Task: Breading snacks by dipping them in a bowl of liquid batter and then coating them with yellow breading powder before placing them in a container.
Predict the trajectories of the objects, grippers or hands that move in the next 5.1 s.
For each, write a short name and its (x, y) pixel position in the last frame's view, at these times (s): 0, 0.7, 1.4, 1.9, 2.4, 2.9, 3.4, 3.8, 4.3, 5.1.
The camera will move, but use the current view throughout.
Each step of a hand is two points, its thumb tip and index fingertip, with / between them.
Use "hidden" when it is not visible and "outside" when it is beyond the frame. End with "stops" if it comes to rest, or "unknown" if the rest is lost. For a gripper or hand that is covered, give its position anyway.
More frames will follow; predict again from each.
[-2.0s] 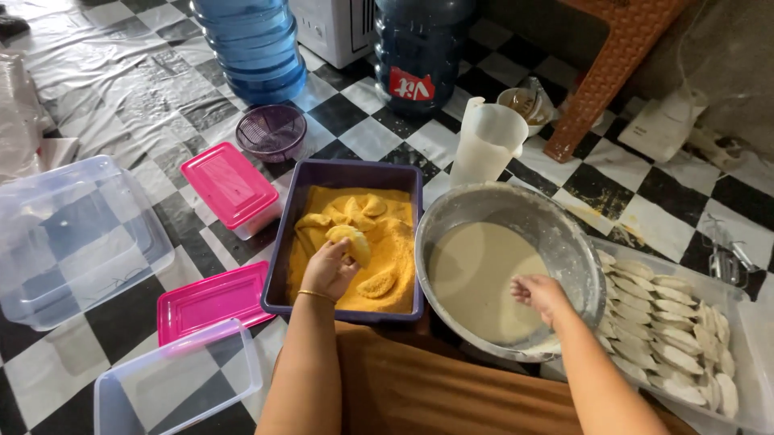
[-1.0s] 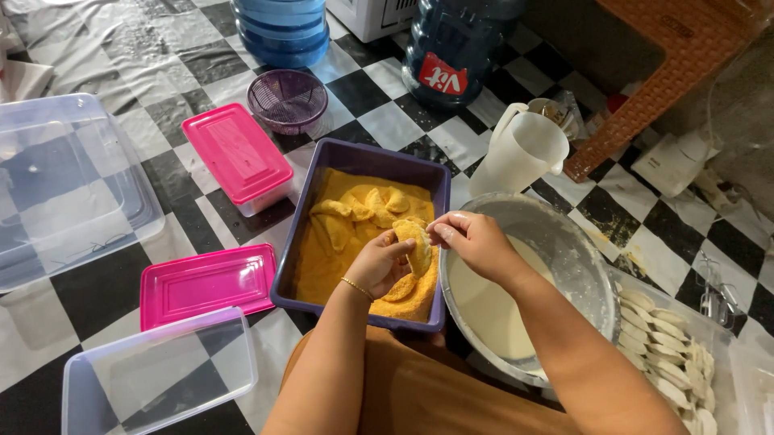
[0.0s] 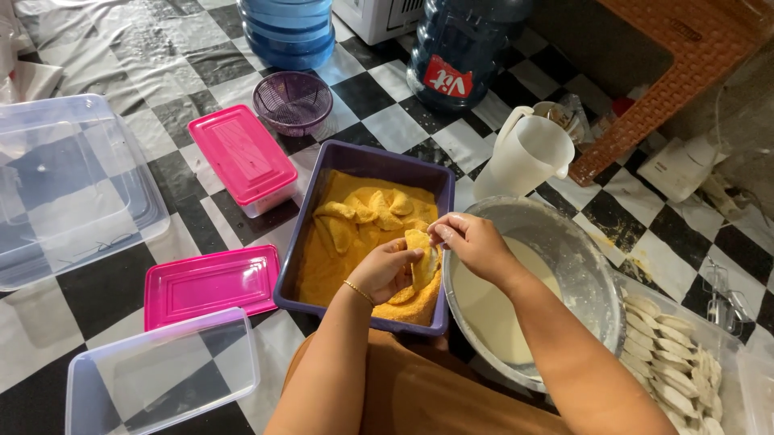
yellow breaded half-moon snack: (420, 256) (425, 260) (417, 255) (371, 241) (370, 265) (353, 272) (372, 267) (364, 254) (373, 253) (379, 236)
left hand: (421, 251)/(422, 244) (423, 261)/(425, 247) (414, 251)/(415, 240) (384, 260)/(375, 244) (366, 266)/(364, 264) (337, 259)/(333, 273) (372, 273)/(373, 263) (371, 261)/(369, 253) (385, 261)/(377, 252) (388, 244)/(381, 236)
right hand: (440, 229)/(431, 234) (443, 222)/(432, 226) (441, 238)/(432, 243) (475, 256)/(461, 259) (579, 339)/(564, 337) (565, 344)/(552, 342) (559, 347)/(545, 345) (555, 348)/(543, 348) (551, 346)/(542, 344) (536, 314)/(527, 309)

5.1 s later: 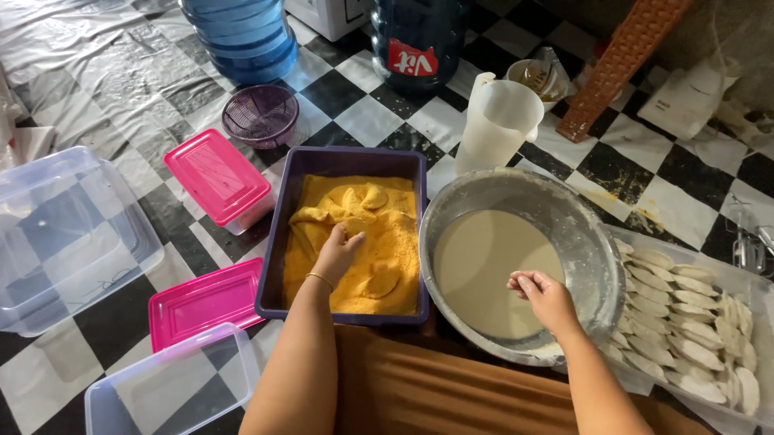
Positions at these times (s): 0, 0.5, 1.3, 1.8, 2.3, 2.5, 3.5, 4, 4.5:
yellow breaded half-moon snack: (354, 228) (382, 251) (385, 244) (379, 231) (359, 241) (362, 242) (360, 262) stops
left hand: (362, 235)/(357, 228) (360, 240)/(359, 243) (392, 259)/(381, 235) (373, 226)/(360, 215) (327, 206)/(371, 211) (330, 206)/(373, 220) (340, 256)/(356, 247) (303, 244)/(305, 256) (322, 267)/(316, 271)
right hand: (523, 279)/(514, 276) (515, 289)/(510, 288) (506, 303)/(505, 301) (503, 306)/(501, 303) (501, 308)/(499, 304) (498, 307)/(496, 305) (496, 309)/(496, 306) stops

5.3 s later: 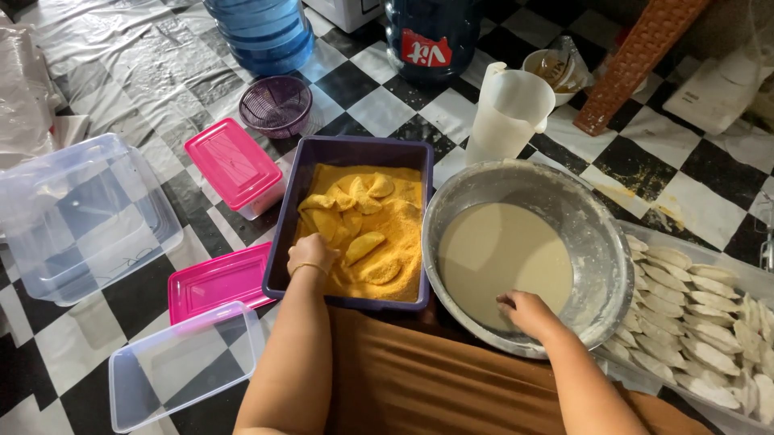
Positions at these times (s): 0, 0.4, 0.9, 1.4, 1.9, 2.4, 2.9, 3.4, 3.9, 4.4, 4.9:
yellow breaded half-moon snack: (364, 247) (364, 247) (364, 247) (364, 247) (371, 252) (364, 250) (349, 225) (184, 342) (244, 351) stops
yellow breaded half-moon snack: (382, 271) (391, 265) (382, 265) (394, 258) (386, 266) stops
left hand: (339, 253)/(325, 247) (389, 283)/(382, 267) (387, 269)/(384, 251) (382, 251)/(361, 252) (375, 252)/(365, 250) (369, 255)/(362, 242) (351, 237)/(346, 212) (201, 333)/(183, 318) (253, 348)/(246, 343) (223, 325)/(226, 325) (395, 265)/(374, 261)

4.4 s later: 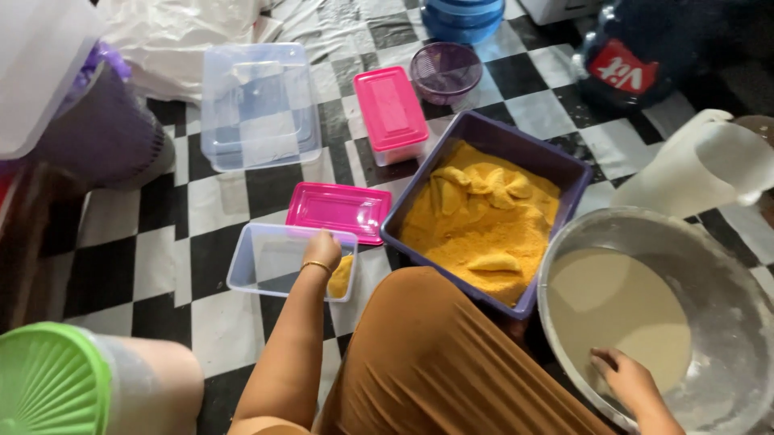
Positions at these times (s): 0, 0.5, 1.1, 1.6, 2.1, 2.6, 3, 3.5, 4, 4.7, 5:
yellow breaded half-moon snack: (493, 262) (497, 257) (499, 255) (498, 208) (471, 199) (316, 251) (316, 274) (322, 270) stops
yellow breaded half-moon snack: (451, 175) (451, 175) (451, 175) (451, 175) (451, 175) (451, 175) (451, 175) (451, 175) (448, 177) (444, 180) (397, 198)
left hand: (336, 243)/(336, 244) (508, 264)/(485, 250) (498, 267)/(494, 249) (490, 223)/(495, 181) (480, 211)/(464, 189) (328, 247)/(319, 236) (327, 268)/(318, 263) (327, 250)/(315, 255) (451, 178)/(462, 156) (444, 185)/(448, 183) (389, 202)/(393, 189)

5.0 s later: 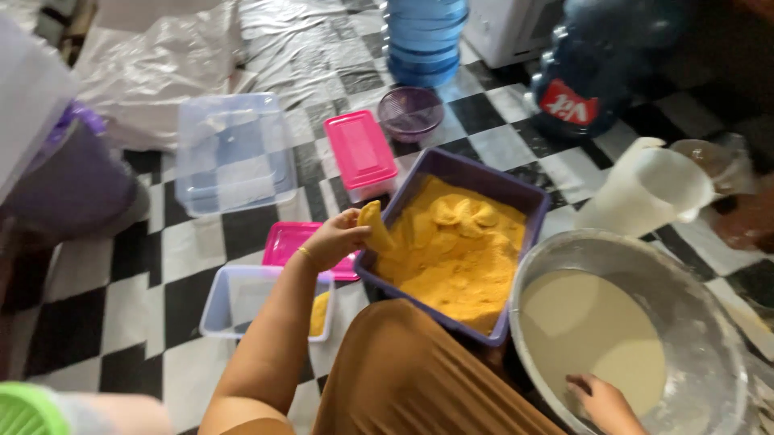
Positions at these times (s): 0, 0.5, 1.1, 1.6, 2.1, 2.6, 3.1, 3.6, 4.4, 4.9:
yellow breaded half-moon snack: (376, 227) (320, 251) (512, 272) (504, 271) (501, 270) (484, 241) (478, 269) (474, 272) (475, 261) (472, 280)
left hand: (367, 231)/(371, 219) (309, 252)/(316, 246) (507, 265)/(500, 259) (498, 267)/(493, 263) (498, 268)/(491, 264) (481, 250)/(479, 241) (486, 274)/(473, 262) (475, 269)/(479, 257) (481, 260)/(481, 244) (468, 280)/(455, 282)
right hand: (574, 387)/(571, 382) (589, 375)/(591, 367) (582, 308)/(554, 283) (539, 298)/(511, 279) (536, 302)/(510, 284) (631, 363)/(613, 334) (634, 368)/(623, 347) (628, 370)/(618, 348) (603, 371)/(594, 354) (588, 375)/(583, 361)

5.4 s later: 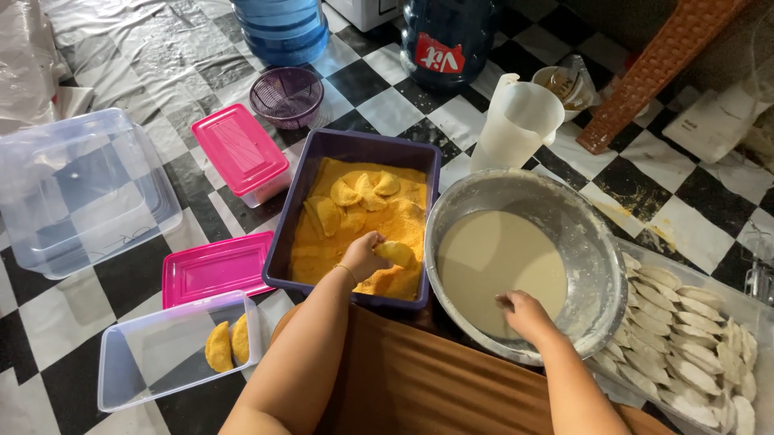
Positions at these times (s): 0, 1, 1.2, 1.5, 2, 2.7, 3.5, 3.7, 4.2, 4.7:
yellow breaded half-moon snack: (395, 254) (407, 239) (403, 237) (402, 238) (373, 255) (381, 253) (388, 257) (388, 256) (369, 258) (363, 256)
left hand: (391, 266)/(385, 242) (401, 238)/(401, 220) (400, 236)/(402, 220) (401, 236)/(398, 223) (378, 254)/(378, 258) (386, 255)/(383, 244) (396, 266)/(379, 269) (394, 280)/(381, 250) (372, 235)/(378, 241) (354, 222)/(372, 239)
right hand: (506, 312)/(499, 301) (431, 230)/(405, 213) (429, 233)/(404, 217) (437, 237)/(412, 222) (530, 294)/(514, 272) (550, 303)/(535, 287) (537, 304)/(521, 293) (534, 306)/(519, 294) stops

